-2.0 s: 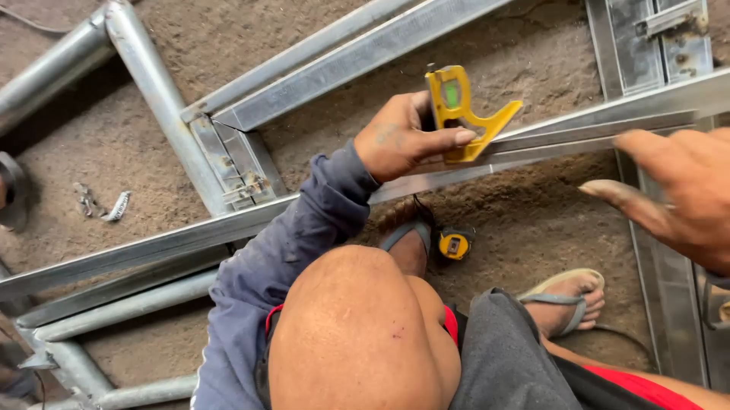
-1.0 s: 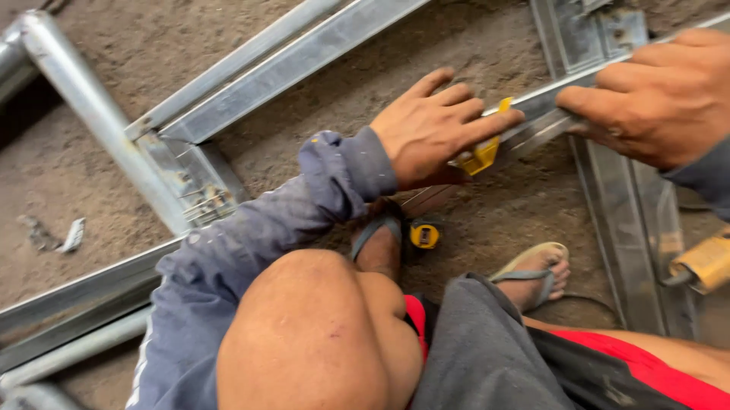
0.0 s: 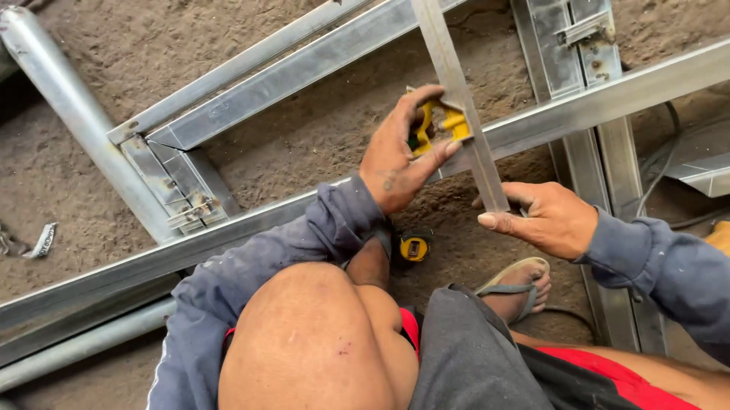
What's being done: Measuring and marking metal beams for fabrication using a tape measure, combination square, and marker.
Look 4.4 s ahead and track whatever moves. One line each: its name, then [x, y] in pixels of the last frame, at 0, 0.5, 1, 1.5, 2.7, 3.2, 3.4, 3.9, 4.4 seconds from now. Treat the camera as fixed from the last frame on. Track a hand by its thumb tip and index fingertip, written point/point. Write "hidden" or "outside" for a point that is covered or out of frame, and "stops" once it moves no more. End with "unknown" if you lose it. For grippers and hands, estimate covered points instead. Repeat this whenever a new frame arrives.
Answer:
yellow combination square with steel blade: [454, 121] [519, 143] [490, 217] [477, 242] [473, 218] [474, 212] [476, 207] [480, 196] [474, 197]
long square steel tube: [445, 162] [426, 165] [403, 177] [391, 189] [389, 180] [397, 189] [378, 203] [370, 189] [376, 188]
left hand: [457, 143]/[439, 84] [425, 206]/[419, 122] [407, 197]/[394, 170] [394, 199]/[394, 183] [380, 196]/[376, 175] [396, 195]/[366, 197] [384, 196]/[368, 202] [369, 176]/[348, 183] [382, 174]/[359, 180]
right hand: [486, 220]/[483, 205] [561, 210]/[552, 227] [551, 269]/[561, 280] [542, 284]/[552, 293] [527, 266]/[529, 277] [527, 252]/[518, 258] unknown

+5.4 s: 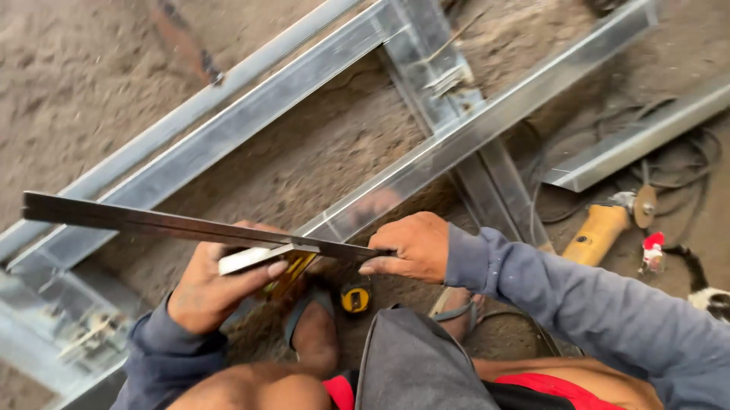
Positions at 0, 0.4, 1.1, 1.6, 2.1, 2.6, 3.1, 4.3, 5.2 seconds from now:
yellow combination square with steel blade: [274, 251] [250, 193] [287, 239] [273, 218] [245, 180] [260, 188] [256, 205] [272, 208] [202, 200]
white chalk marker: hidden hidden hidden hidden [410, 226] [418, 218] [416, 206] hidden hidden
left hand: [277, 271]/[285, 246] [235, 199]/[236, 193] [273, 255]/[240, 237] [293, 260]/[242, 209] [257, 207]/[260, 217] [266, 222]/[265, 237] [259, 232]/[267, 245] [259, 249]/[257, 264] [190, 228]/[167, 183]
right hand: [368, 274]/[383, 259] [397, 205]/[377, 225] [381, 262]/[379, 261] [375, 261]/[373, 264] [384, 235]/[379, 233] [388, 230]/[385, 219] [387, 217]/[385, 204] [366, 242]/[361, 236] [342, 212]/[335, 219]

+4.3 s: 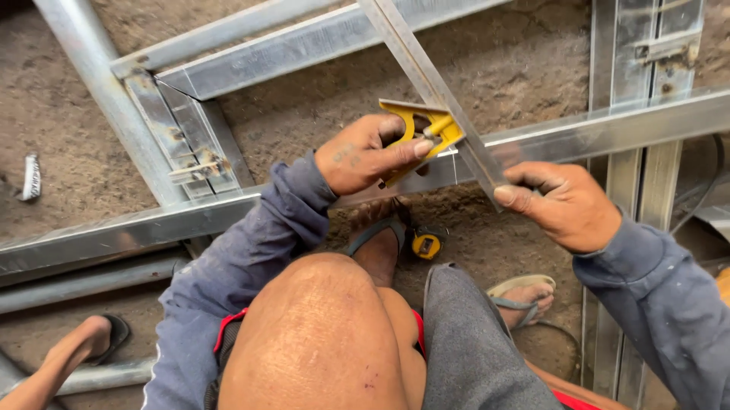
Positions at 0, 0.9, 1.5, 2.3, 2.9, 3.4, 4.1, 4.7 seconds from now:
yellow combination square with steel blade: [439, 120] [374, 81] [351, 103] [417, 104] [417, 104] [374, 113] [363, 115] [372, 114]
yellow tape measure: [425, 245] [425, 245] [425, 245] [455, 250] [366, 137] [330, 137] [341, 142] [339, 155]
left hand: [422, 151]/[404, 166] [344, 105]/[360, 47] [330, 122]/[334, 83] [404, 137]/[404, 104] [367, 154]/[379, 129] [334, 137]/[327, 130] [358, 133]/[352, 140] [364, 136]/[333, 118]
right hand: [504, 198]/[497, 191] [499, 157]/[479, 162] [463, 245]/[469, 223] [460, 273]/[478, 246] [472, 144]/[475, 133] [489, 103]/[492, 89] [500, 90]/[500, 84] [504, 86]/[510, 79]

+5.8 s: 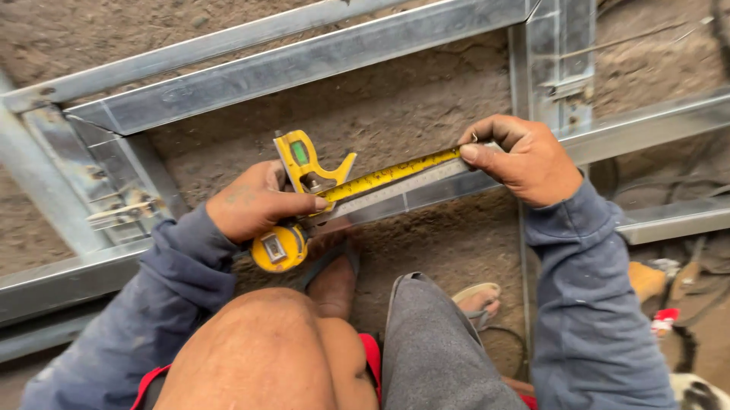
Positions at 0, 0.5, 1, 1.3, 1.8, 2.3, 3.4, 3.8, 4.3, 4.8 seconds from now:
yellow combination square with steel blade: [322, 182] [332, 181] [332, 197] [321, 195] [300, 165] [299, 170] [293, 195] [292, 193] [290, 198] [290, 192]
yellow tape measure: [278, 247] [309, 236] [319, 250] [299, 257] [309, 270] [352, 240] [408, 182] [408, 173] [410, 168] [410, 162]
left hand: [315, 206]/[321, 196] [328, 201]/[302, 168] [330, 217]/[295, 185] [324, 215]/[282, 190] [370, 212]/[363, 196] [367, 205]/[369, 186] [374, 200]/[374, 188] [377, 192]/[375, 184] [379, 191]/[370, 195] [379, 187]/[371, 188]
right hand: [467, 152]/[465, 146] [464, 169]/[463, 161] [464, 174]/[460, 161] [457, 176]/[443, 152] [453, 174]/[441, 144] [444, 173]/[438, 154] [450, 156]/[434, 147] [446, 146]/[433, 142] [481, 119]/[477, 104] [491, 134]/[493, 99]

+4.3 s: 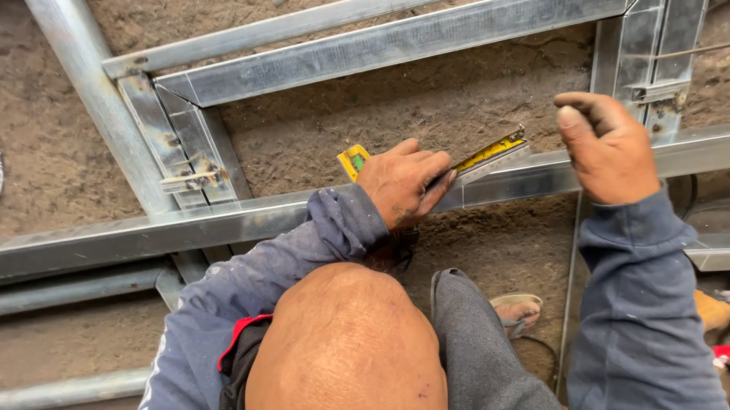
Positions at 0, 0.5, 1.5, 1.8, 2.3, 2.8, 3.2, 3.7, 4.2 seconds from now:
yellow combination square with steel blade: [359, 165] [359, 160] [352, 157] [350, 157] [345, 156] [346, 158] [343, 153] [348, 149] [346, 129]
yellow tape measure: [485, 154] [486, 147] [478, 141] [471, 141] [470, 140] [474, 138] [473, 130] [470, 149] [428, 217]
white chalk marker: hidden [588, 119] [503, 167] [485, 149] [476, 149] [477, 146] [490, 130] [506, 109] [567, 235]
left hand: [448, 173]/[438, 175] [447, 168]/[439, 168] [444, 161]/[434, 162] [440, 162]/[431, 162] [437, 162]/[426, 161] [440, 160]/[429, 161] [436, 159]/[427, 160] [444, 170]/[432, 161] [435, 162]/[416, 156]
right hand: [561, 117]/[555, 103] [568, 133]/[575, 100] [502, 175]/[512, 159] [491, 153]/[499, 143] [483, 154]/[489, 146] [484, 151]/[486, 145] [610, 205]/[605, 188] [511, 127]/[509, 112] [563, 245]/[559, 236]

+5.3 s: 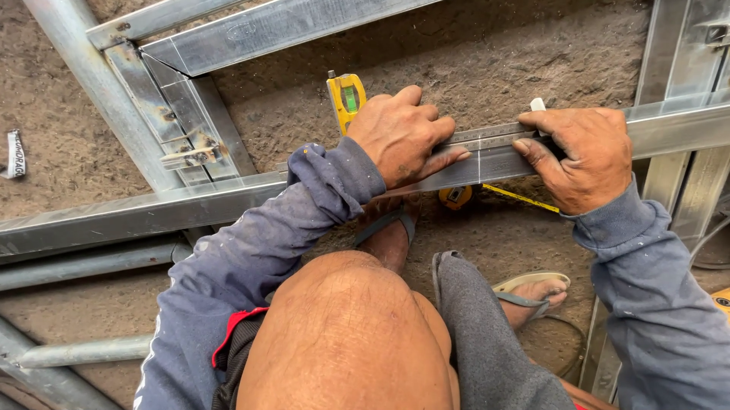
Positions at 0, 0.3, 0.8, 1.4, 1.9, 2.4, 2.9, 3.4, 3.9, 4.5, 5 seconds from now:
yellow combination square with steel blade: [349, 108] [347, 109] [348, 111] [344, 110] [346, 109] [347, 107] [347, 109] [346, 106] [349, 96] [402, 85] [388, 76]
long square steel tube: [433, 174] [433, 174] [433, 174] [433, 174] [433, 174] [433, 174] [433, 174] [433, 174] [433, 174] [494, 185] [487, 186]
white chalk marker: [538, 108] [535, 108] [561, 110] [527, 142] [528, 143] [529, 142] [527, 140] [524, 140] [565, 137] [622, 131] [616, 120]
left hand: [462, 149]/[431, 136] [461, 146]/[428, 136] [462, 146]/[429, 137] [461, 147]/[428, 137] [461, 147]/[426, 139] [463, 147]/[429, 137] [461, 144]/[426, 136] [460, 144]/[427, 133] [463, 143]/[429, 132] [437, 88]/[389, 78] [418, 79]/[375, 70]
right hand: [516, 142]/[525, 118] [512, 139]/[521, 118] [547, 135]/[548, 118] [533, 150]/[542, 142] [532, 150]/[541, 144] [534, 150]/[543, 144] [531, 147]/[536, 143] [531, 150]/[534, 139] [577, 266]/[569, 257] [593, 183]/[620, 134] [619, 165]/[615, 119]

